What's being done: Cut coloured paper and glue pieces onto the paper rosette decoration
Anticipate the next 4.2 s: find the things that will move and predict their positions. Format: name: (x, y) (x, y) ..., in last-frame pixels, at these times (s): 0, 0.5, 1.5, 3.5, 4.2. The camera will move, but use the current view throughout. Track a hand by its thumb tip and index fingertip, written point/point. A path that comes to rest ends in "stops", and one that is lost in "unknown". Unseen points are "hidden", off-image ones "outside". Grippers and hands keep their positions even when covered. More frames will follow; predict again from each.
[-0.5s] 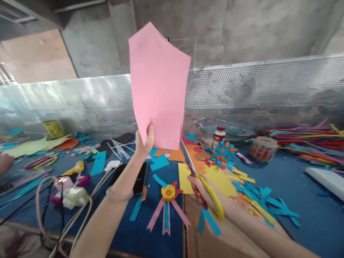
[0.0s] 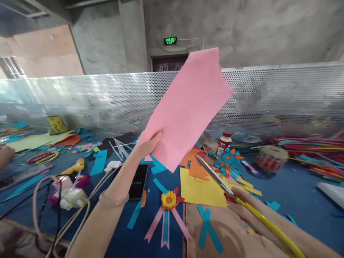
pink paper sheet: (187, 108) (203, 128) (206, 136) (205, 139) (198, 115)
scissors with yellow and red handles: (231, 194) (232, 195) (231, 196) (229, 196) (231, 151)
left hand: (163, 132)/(162, 128) (173, 140)/(175, 140) (178, 145)/(180, 146) (179, 145)/(182, 144) (176, 139)/(175, 138)
right hand: (226, 200)/(226, 202) (227, 199)/(233, 206) (225, 202)/(234, 206) (224, 198)/(233, 206) (211, 155)/(215, 159)

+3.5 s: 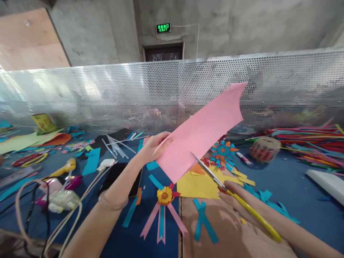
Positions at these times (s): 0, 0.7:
pink paper sheet: (199, 133) (192, 107)
scissors with yellow and red handles: (224, 188) (225, 145)
left hand: (173, 140)/(175, 139) (169, 134)/(168, 133)
right hand: (219, 191)/(227, 198) (205, 149)/(209, 153)

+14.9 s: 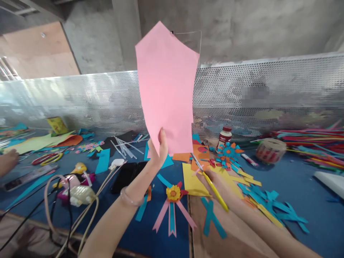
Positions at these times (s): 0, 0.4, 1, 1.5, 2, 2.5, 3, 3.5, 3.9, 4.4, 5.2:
pink paper sheet: (167, 92) (169, 109) (172, 114) (171, 112) (175, 116) (182, 117) (166, 115) (163, 123) (161, 122) (162, 129) (154, 125)
scissors with yellow and red handles: (203, 173) (210, 184) (211, 187) stops
left hand: (164, 130)/(161, 126) (166, 134)/(160, 128) (172, 150)/(165, 145) (169, 152)/(163, 150) (170, 152)/(165, 151) (169, 153)/(164, 150) (165, 152)/(160, 148) (163, 148)/(155, 142) (160, 147)/(154, 141) (159, 148)/(154, 142) (152, 144)/(151, 140)
right hand: (199, 176)/(206, 183) (216, 191)/(221, 193) (204, 157)/(201, 158) (204, 157)/(201, 160) (203, 160)/(206, 166) (205, 166)/(207, 170) (205, 166)/(204, 170) (205, 160)/(206, 162) (201, 162)/(205, 165) unknown

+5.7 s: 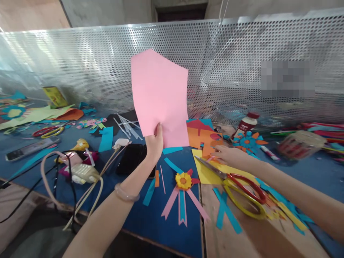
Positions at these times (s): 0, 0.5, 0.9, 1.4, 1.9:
pink paper sheet: (161, 99) (158, 98) (144, 93) (149, 98) (161, 101)
thin pink paper strip: (213, 153) (214, 149) (174, 183) (166, 180) (166, 177)
left hand: (161, 124)/(156, 118) (158, 123)/(154, 118) (149, 119)/(144, 114) (150, 120)/(150, 117) (159, 124)/(156, 119)
right hand: (218, 157)/(213, 157) (213, 151)/(217, 153) (177, 172)/(181, 177) (165, 172)/(164, 172) (236, 188)/(238, 187)

